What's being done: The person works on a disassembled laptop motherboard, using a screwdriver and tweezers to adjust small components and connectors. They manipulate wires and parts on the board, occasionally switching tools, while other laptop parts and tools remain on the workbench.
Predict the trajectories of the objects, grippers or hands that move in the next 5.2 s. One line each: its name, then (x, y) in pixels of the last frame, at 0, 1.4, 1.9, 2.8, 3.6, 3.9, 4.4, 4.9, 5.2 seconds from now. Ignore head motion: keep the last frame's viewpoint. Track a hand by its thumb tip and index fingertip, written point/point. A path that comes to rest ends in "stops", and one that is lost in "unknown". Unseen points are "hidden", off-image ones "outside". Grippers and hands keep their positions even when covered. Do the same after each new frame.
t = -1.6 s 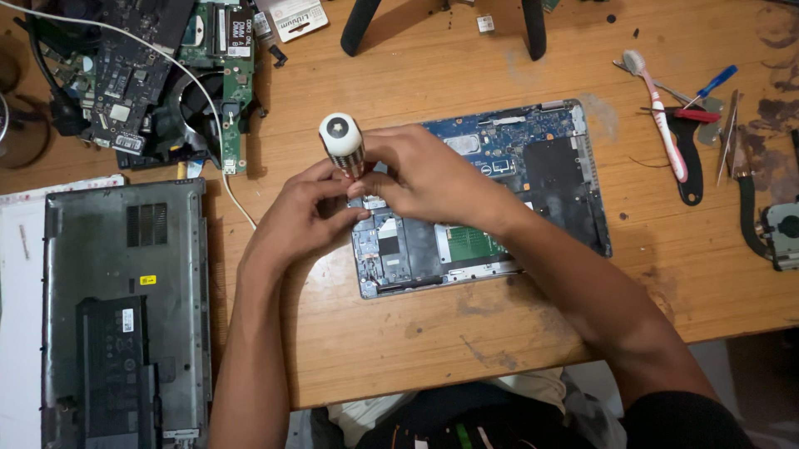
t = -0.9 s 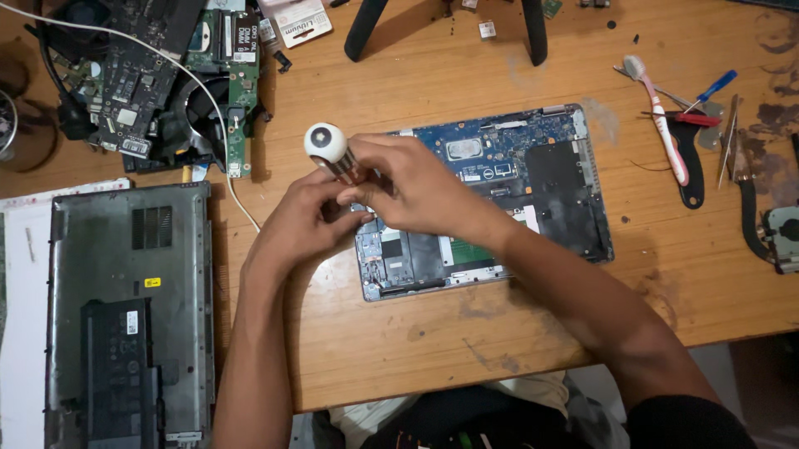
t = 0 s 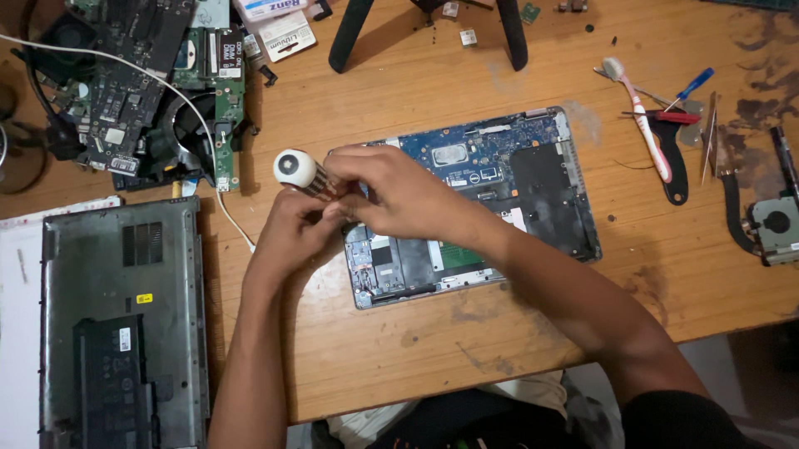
screwdriver with American flag handle: (320, 186) (323, 182) (319, 199) (328, 182) (330, 169) (324, 166) (323, 184) (326, 179) (328, 173)
right hand: (329, 218)/(343, 191) (336, 203)/(314, 184) (325, 208)/(303, 198) (325, 210)/(344, 179) (337, 192)/(339, 177) (322, 200)/(348, 180) (323, 214)/(339, 187) (317, 215)/(349, 186) (319, 212)/(348, 183)

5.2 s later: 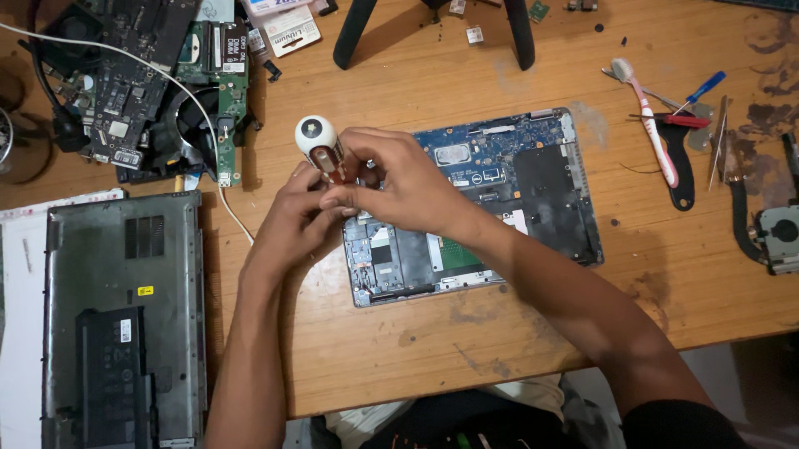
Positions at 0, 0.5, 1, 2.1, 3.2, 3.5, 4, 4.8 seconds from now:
screwdriver with American flag handle: (332, 168) (332, 179) (336, 174) (336, 180) (341, 172) (337, 168) (365, 132) (714, 44)
right hand: (322, 208)/(352, 180) (350, 194)/(337, 178) (346, 195)/(349, 179) (352, 193)/(347, 184) (336, 194)/(347, 176) (341, 194)/(345, 174) (348, 165)/(357, 143) (661, 96)/(676, 100)

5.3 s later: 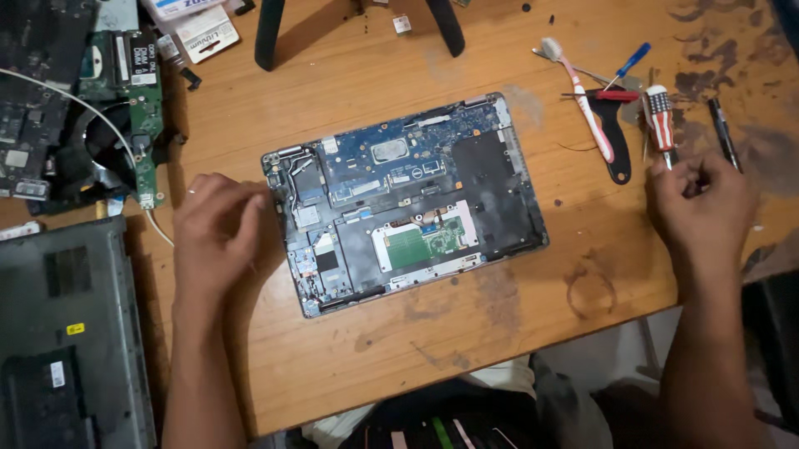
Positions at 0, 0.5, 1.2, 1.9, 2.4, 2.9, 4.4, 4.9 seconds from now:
screwdriver with American flag handle: (667, 152) (656, 149) (641, 172) stops
thin black and white antenna wires: (296, 171) (296, 171) (302, 168) (309, 165) (313, 159) (314, 160) (322, 168) (323, 167)
left hand: (259, 199)/(262, 188) (285, 197)/(273, 153) (306, 199)/(284, 140) (296, 200)/(272, 143) (301, 191)/(294, 160) (301, 193)/(299, 162) (302, 189)/(305, 161) (305, 189)/(307, 165)
right hand: (662, 175)/(672, 193) (656, 179)/(665, 183) (450, 194)/(467, 186) (326, 150)/(327, 147) (322, 170)/(319, 159) (320, 180)/(321, 169) (337, 173)/(320, 162) (327, 188)/(331, 178)

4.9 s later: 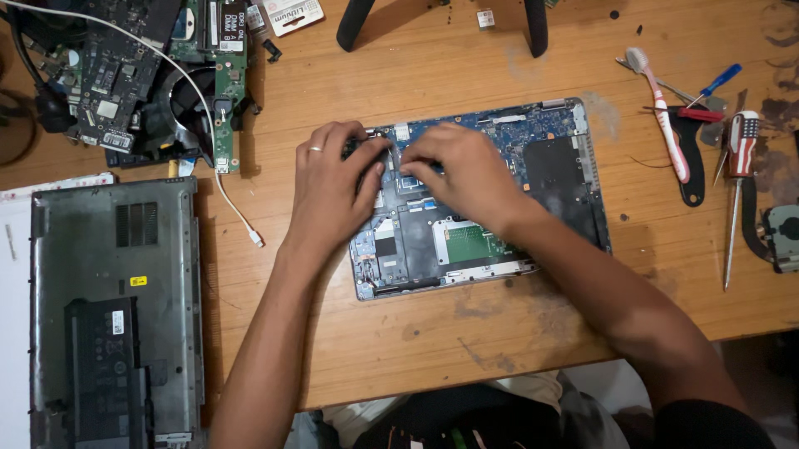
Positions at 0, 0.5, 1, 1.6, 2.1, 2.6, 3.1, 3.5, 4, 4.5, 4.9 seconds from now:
thin black and white antenna wires: (391, 150) (378, 149) (374, 152) (377, 144) (379, 146) stops
left hand: (380, 169)/(385, 145) (382, 170)/(376, 135) (392, 171)/(379, 141) (372, 157)/(367, 152) (374, 170)/(384, 153) (380, 168)/(384, 151) (379, 173)/(386, 150) (383, 169)/(385, 152) (380, 170)/(381, 152) (375, 155)/(376, 147) (377, 137)/(372, 138)
right hand: (403, 171)/(408, 161) (405, 165)/(394, 155) (401, 163)/(388, 153) (403, 153)/(389, 138) (427, 162)/(389, 142) (405, 149)/(411, 143) (409, 140)/(409, 130) (396, 132)/(393, 127) (386, 139)/(392, 137) (427, 121)/(426, 113) (455, 136)/(456, 130)

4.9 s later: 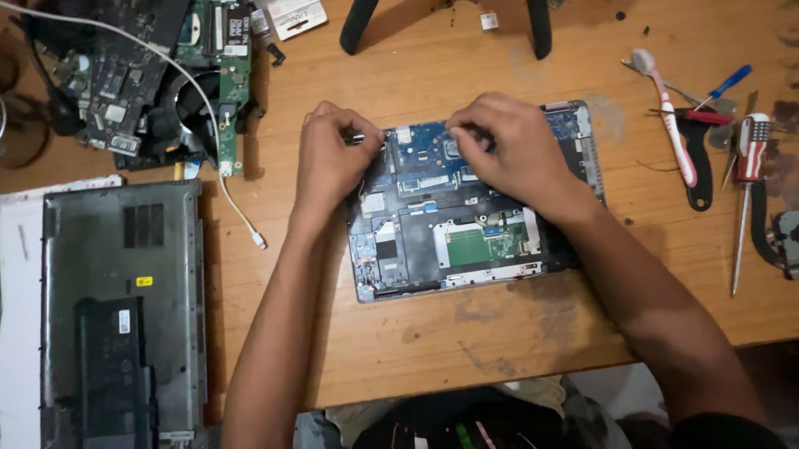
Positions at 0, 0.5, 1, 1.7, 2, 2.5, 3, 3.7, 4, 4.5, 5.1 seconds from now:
thin black and white antenna wires: (380, 147) (377, 150) (378, 152) (396, 167) (396, 166) stops
left hand: (376, 134)/(371, 135) (377, 142)/(373, 139) (375, 143)/(369, 140) (387, 177)/(401, 164) (390, 172)/(398, 163) (392, 159)/(393, 151) stops
right hand: (453, 132)/(454, 127) (456, 135)/(455, 129) (452, 140)/(453, 133) (441, 156)/(442, 148) (425, 167)/(429, 158) (409, 163)/(412, 156) (405, 170)/(411, 164) (406, 167)/(410, 162) (405, 171)/(408, 163) (407, 165)/(412, 158) (401, 169)/(405, 160)

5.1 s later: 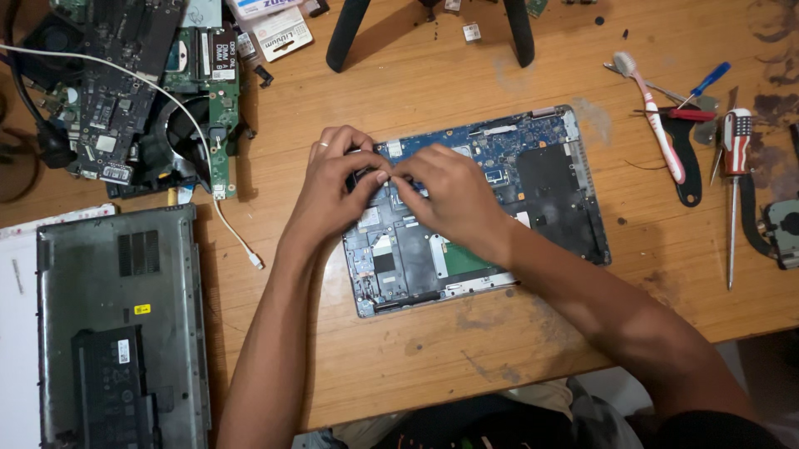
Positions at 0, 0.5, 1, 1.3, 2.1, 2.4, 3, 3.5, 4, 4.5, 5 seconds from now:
thin black and white antenna wires: (388, 176) (388, 174) (387, 172) (387, 172) (371, 169) stops
left hand: (386, 180)/(385, 171) (385, 181)/(384, 168) (384, 176)/(383, 167) (380, 177)/(383, 166) (382, 189)/(381, 162) (390, 193)/(380, 156) (384, 193)/(372, 150) (383, 188)/(368, 151) (382, 195)/(372, 161) (374, 188)/(373, 161) (376, 193)/(375, 160)
right hand: (394, 184)/(397, 175) (395, 184)/(402, 175) (395, 182)/(399, 173) (400, 186)/(401, 174) (395, 189)/(397, 179) (397, 193)/(393, 185) (414, 185)/(380, 169) (418, 190)/(385, 175) (417, 186)/(389, 176) (417, 182)/(388, 159) (422, 161)/(405, 149)

